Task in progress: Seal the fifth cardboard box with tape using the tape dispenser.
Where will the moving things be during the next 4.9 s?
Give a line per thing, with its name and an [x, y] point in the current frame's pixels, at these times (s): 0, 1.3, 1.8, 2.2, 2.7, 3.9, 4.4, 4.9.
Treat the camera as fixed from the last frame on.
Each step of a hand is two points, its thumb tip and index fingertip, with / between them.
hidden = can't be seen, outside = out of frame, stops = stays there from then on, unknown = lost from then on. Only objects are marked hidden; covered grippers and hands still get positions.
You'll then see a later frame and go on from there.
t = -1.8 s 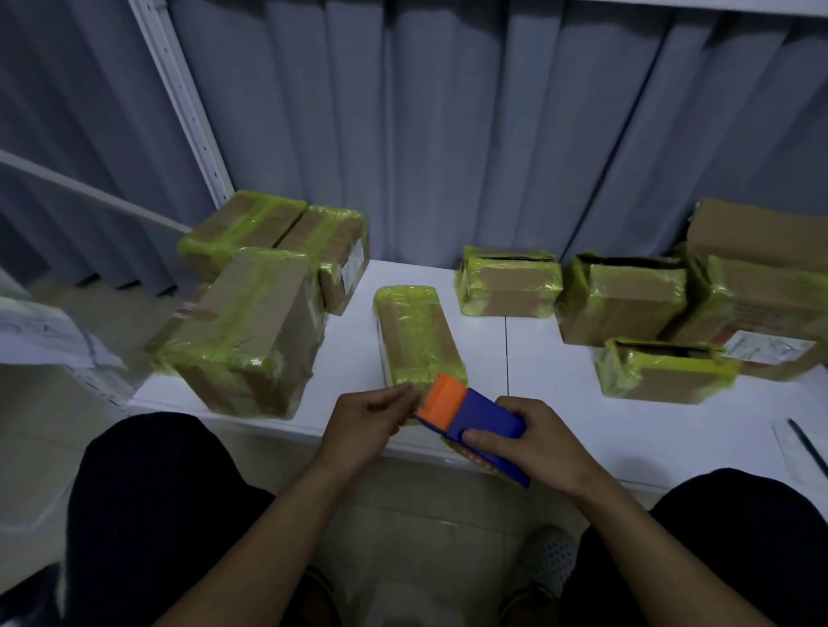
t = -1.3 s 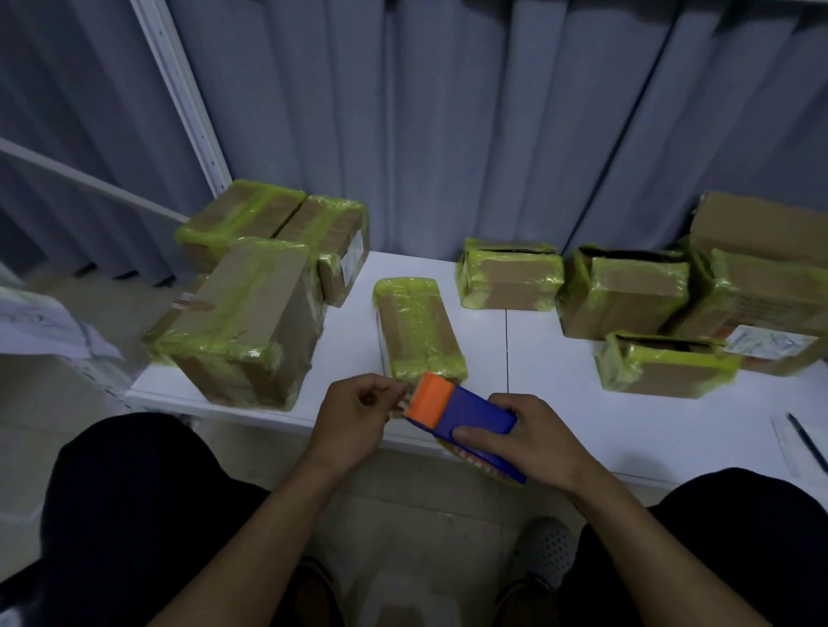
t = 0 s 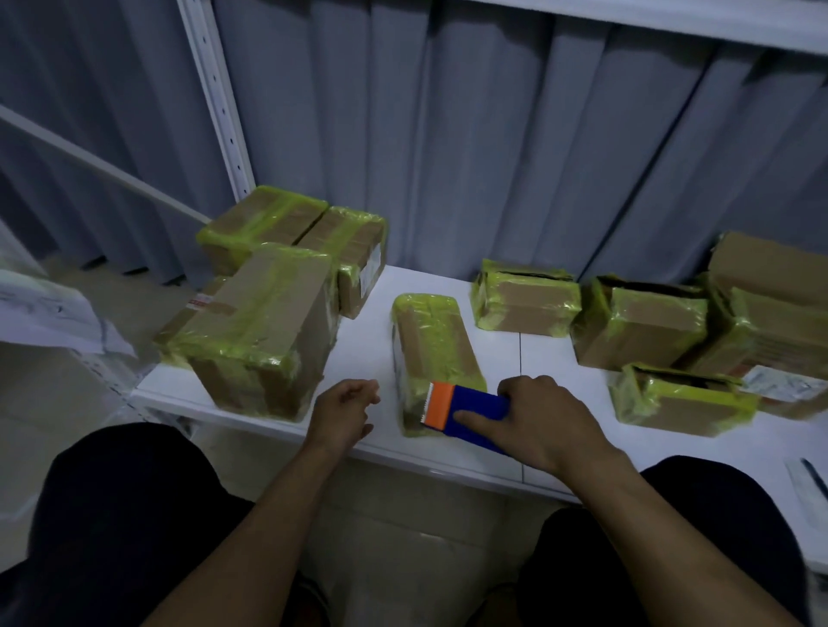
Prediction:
blue and orange tape dispenser: [471, 415] [459, 394] [465, 397] [469, 396] [492, 395] [510, 402] [502, 403] [491, 407]
left hand: [373, 381]/[376, 385] [409, 375]/[419, 376] [426, 401]/[422, 361] [424, 398]/[422, 365] [426, 403]/[428, 355] [417, 392]/[429, 376] [440, 405]/[442, 380] [418, 391]/[425, 382]
right hand: [454, 409]/[503, 415] [440, 393]/[489, 387] [446, 398]/[494, 388] [455, 398]/[497, 394] [477, 398]/[521, 390] [497, 404]/[542, 402] [485, 406]/[529, 398] [478, 410]/[521, 406]

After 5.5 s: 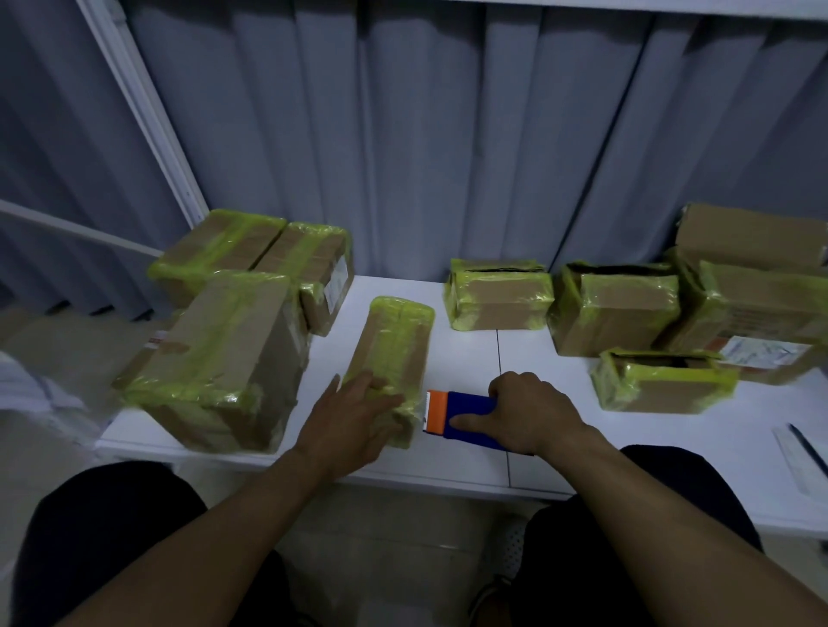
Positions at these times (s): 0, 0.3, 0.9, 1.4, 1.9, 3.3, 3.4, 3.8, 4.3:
blue and orange tape dispenser: [467, 418] [462, 419] [474, 430] [450, 425] [438, 417] [451, 406] [455, 408] [465, 391] [452, 291]
narrow yellow-taped cardboard box: [389, 366] [386, 363] [391, 367] [388, 363] [383, 361] [365, 356] [359, 359] [365, 366] [376, 312]
left hand: [395, 428]/[389, 395] [389, 405]/[393, 389] [398, 424]/[388, 395] [414, 422]/[391, 397] [407, 415]/[388, 395] [390, 407]/[380, 370] [390, 414]/[377, 377] [406, 420]/[388, 381] [399, 354]/[393, 308]
right hand: [450, 421]/[494, 409] [445, 421]/[491, 415] [455, 431]/[506, 426] [431, 423]/[476, 420] [429, 418]/[467, 411] [440, 402]/[484, 407] [442, 405]/[489, 411] [450, 381]/[487, 406] [429, 297]/[451, 306]

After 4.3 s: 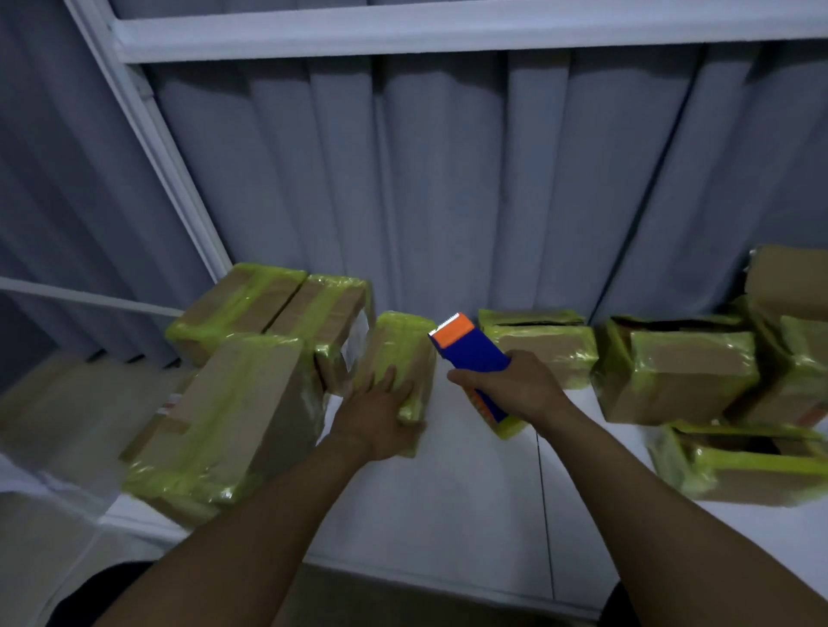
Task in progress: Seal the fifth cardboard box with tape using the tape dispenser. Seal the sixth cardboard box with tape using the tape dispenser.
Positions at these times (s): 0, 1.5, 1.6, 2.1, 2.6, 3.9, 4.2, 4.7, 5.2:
blue and orange tape dispenser: [476, 365] [598, 365] [597, 371] [547, 455] [509, 477] [485, 471] [484, 482] [480, 483] [460, 481]
narrow yellow-taped cardboard box: [395, 375] [384, 330] stops
small yellow-edged cardboard box: [541, 346] [521, 366] [513, 376] [469, 503] [458, 519] [475, 517] stops
left hand: [418, 430]/[412, 373] [506, 388]/[503, 345] [494, 395]/[497, 359] [419, 512]/[451, 495] [432, 555]/[416, 482] [397, 456]/[414, 462] [409, 455]/[421, 465] [405, 465]/[413, 468] [371, 458]/[379, 461]
right hand: [449, 373]/[476, 381] [573, 364]/[592, 377] [571, 370]/[591, 383] [523, 454]/[554, 455] [489, 459]/[516, 480] [472, 478]/[500, 483] [476, 493]/[496, 487] [470, 489]/[495, 484] [449, 486]/[481, 481]

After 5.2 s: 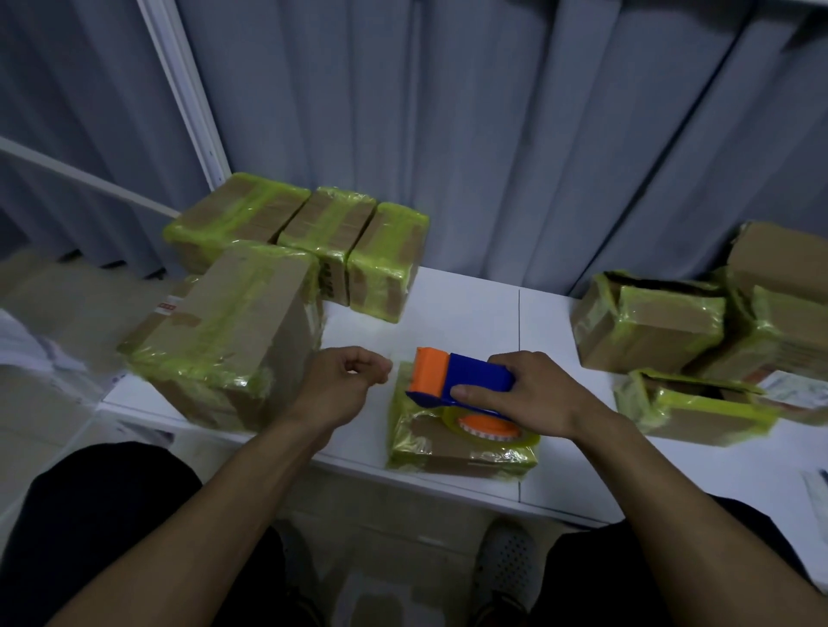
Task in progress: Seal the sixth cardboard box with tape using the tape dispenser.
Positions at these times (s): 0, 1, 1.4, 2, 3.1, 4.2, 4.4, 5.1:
blue and orange tape dispenser: [466, 387] [464, 391] [454, 399] [449, 400] [486, 398] [473, 406] [472, 407] [502, 426]
small yellow-edged cardboard box: [461, 430] [461, 430] [461, 430] [461, 430] [461, 430] [443, 425] stops
left hand: [380, 364]/[389, 367] [358, 398]/[353, 400] [381, 417]/[376, 421] [404, 400]/[409, 419] [424, 437]/[413, 378] [431, 469]/[412, 390] [425, 463]/[410, 392] [420, 462]/[413, 391]
right hand: [459, 387]/[482, 391] [441, 387]/[482, 386] [432, 396]/[476, 390] [434, 392]/[476, 390] [471, 386]/[500, 394] [447, 396]/[491, 403] [452, 400]/[489, 400] [478, 414]/[520, 417]

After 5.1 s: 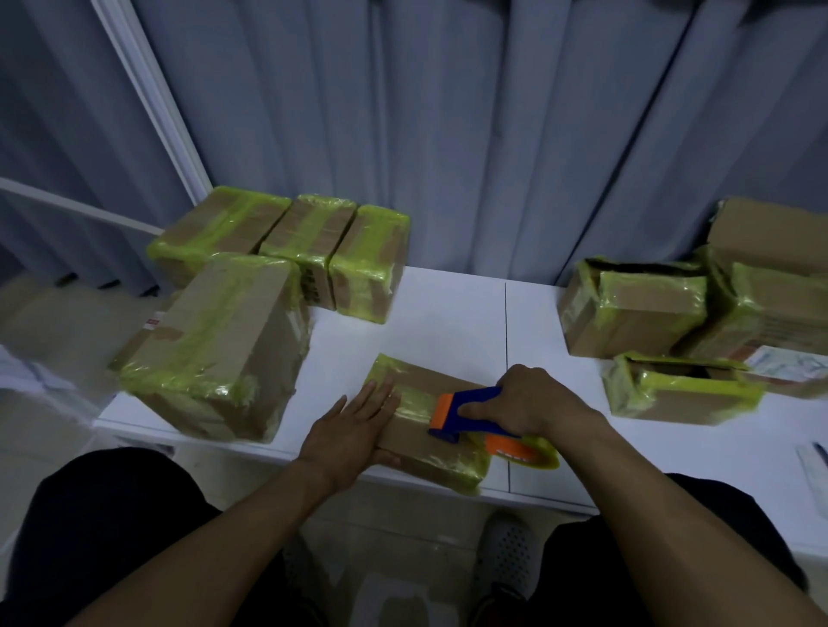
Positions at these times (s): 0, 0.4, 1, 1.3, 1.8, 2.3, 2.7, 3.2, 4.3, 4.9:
blue and orange tape dispenser: [481, 418] [440, 411] [453, 410] [477, 416] [472, 426] [449, 419] [466, 431] [491, 458] [522, 493] [488, 476]
small yellow-edged cardboard box: [426, 425] [389, 413] [383, 414] [388, 415] [389, 411] [370, 395] [378, 400] [382, 400] [384, 398] [385, 394]
left hand: [405, 459]/[397, 389] [364, 440]/[366, 374] [402, 456]/[384, 381] [402, 457]/[385, 381] [393, 450]/[390, 386] [421, 470]/[397, 383] [415, 468]/[403, 387] [414, 464]/[416, 397] [417, 467]/[426, 404] [440, 435]/[425, 408]
right hand: [457, 408]/[499, 408] [417, 396]/[458, 402] [444, 387]/[475, 415] [470, 390]/[501, 419] [453, 404]/[488, 429] [436, 403]/[461, 422] [454, 414]/[478, 436] [479, 438]/[500, 461] [503, 481]/[529, 508] [462, 461]/[501, 483]

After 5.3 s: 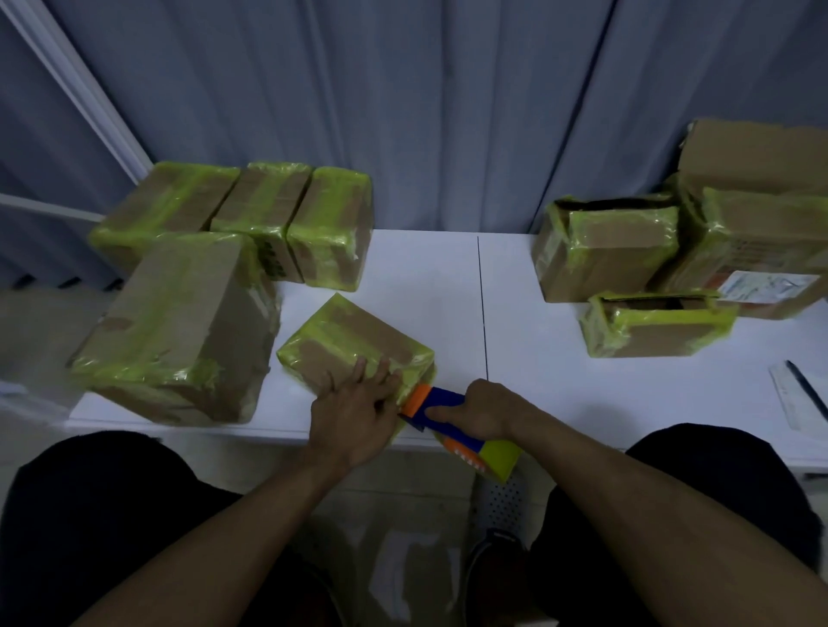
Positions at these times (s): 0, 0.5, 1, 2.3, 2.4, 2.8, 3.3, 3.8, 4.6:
blue and orange tape dispenser: [452, 423] [453, 418] [492, 406] [445, 424] [445, 425] [445, 429] [435, 434] [454, 427] [399, 411]
small yellow-edged cardboard box: [356, 357] [355, 358] [367, 346] [391, 350] stops
left hand: [391, 396]/[400, 369] [402, 400]/[400, 370] [381, 408]/[396, 366] [370, 379]/[381, 377] [377, 384]/[385, 382] [381, 395]/[382, 389] [363, 394]/[365, 388] [312, 383]/[311, 379] [305, 397]/[302, 392]
right hand: [424, 411]/[464, 424] [429, 407]/[468, 414] [473, 392]/[510, 413] [449, 435]/[462, 432] [448, 435]/[461, 433] [449, 440]/[462, 435] [438, 441]/[460, 445] [452, 433]/[481, 437] [381, 424]/[422, 394]

